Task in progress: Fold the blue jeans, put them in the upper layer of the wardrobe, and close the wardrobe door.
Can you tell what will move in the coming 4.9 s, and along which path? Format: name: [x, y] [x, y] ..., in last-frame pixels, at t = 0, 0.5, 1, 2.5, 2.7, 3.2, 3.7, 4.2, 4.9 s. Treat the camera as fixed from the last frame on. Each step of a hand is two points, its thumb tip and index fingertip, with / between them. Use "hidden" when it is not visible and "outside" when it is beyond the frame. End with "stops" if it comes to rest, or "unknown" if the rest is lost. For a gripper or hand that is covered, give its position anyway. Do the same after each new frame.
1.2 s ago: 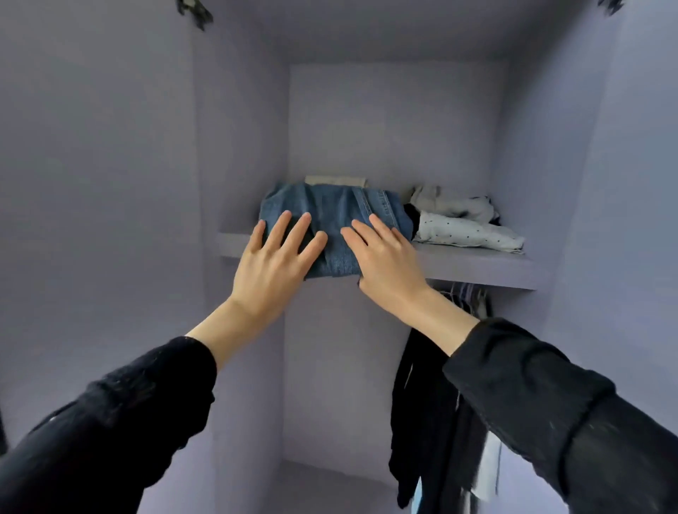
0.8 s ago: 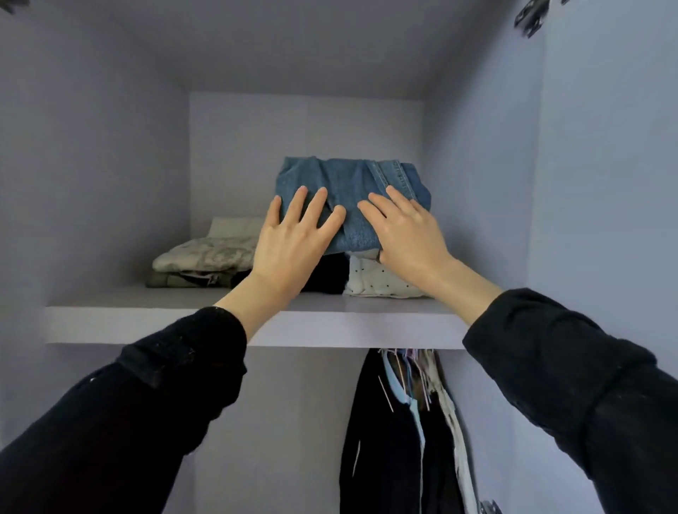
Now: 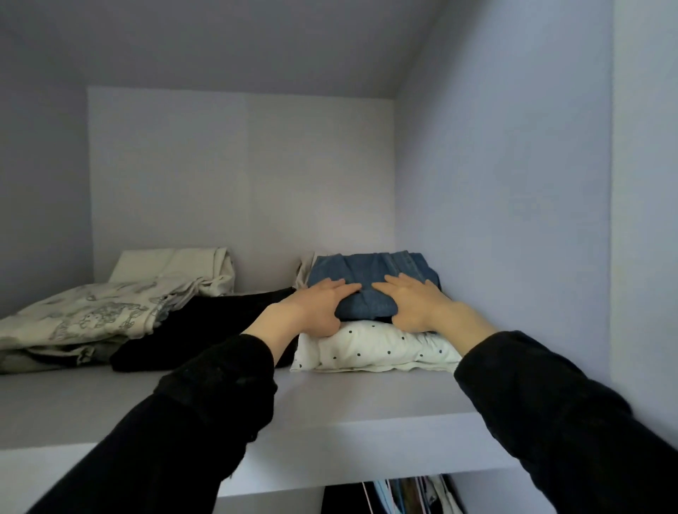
left hand: [334, 317]/[358, 281] [221, 474]/[254, 389] unknown
right hand: [392, 315]/[372, 280] [318, 469]/[308, 386] unknown

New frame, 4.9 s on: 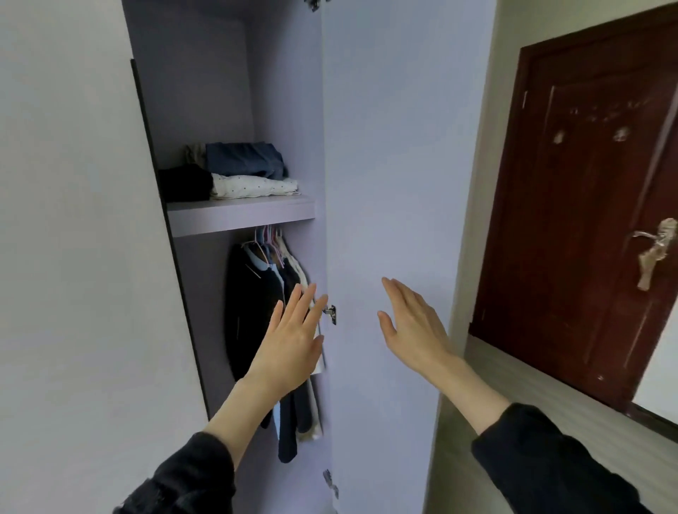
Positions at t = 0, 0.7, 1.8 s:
pale wood-grain wardrobe door: [394, 244] [413, 222] [277, 216]
left hand: [320, 329]/[323, 287] [468, 294]/[430, 248] [212, 286]/[155, 244]
right hand: [381, 308]/[384, 273] [469, 270]/[448, 253] [228, 279]/[222, 224]

